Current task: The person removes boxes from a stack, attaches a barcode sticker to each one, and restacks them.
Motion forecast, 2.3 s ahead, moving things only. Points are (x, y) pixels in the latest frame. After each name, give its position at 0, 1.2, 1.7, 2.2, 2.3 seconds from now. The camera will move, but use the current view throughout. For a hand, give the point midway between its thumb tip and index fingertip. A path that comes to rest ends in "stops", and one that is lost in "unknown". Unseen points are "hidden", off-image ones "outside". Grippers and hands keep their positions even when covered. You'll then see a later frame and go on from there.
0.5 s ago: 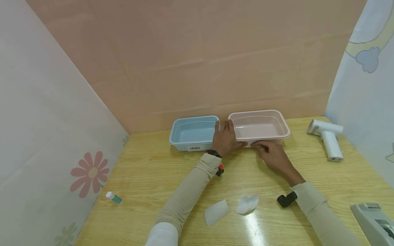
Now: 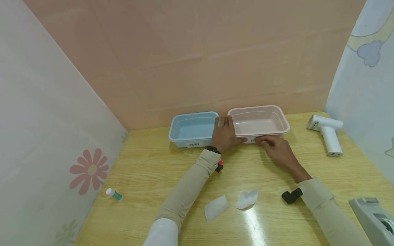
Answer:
right hand: (263, 142) (265, 145) (255, 149) (264, 145) (271, 140)

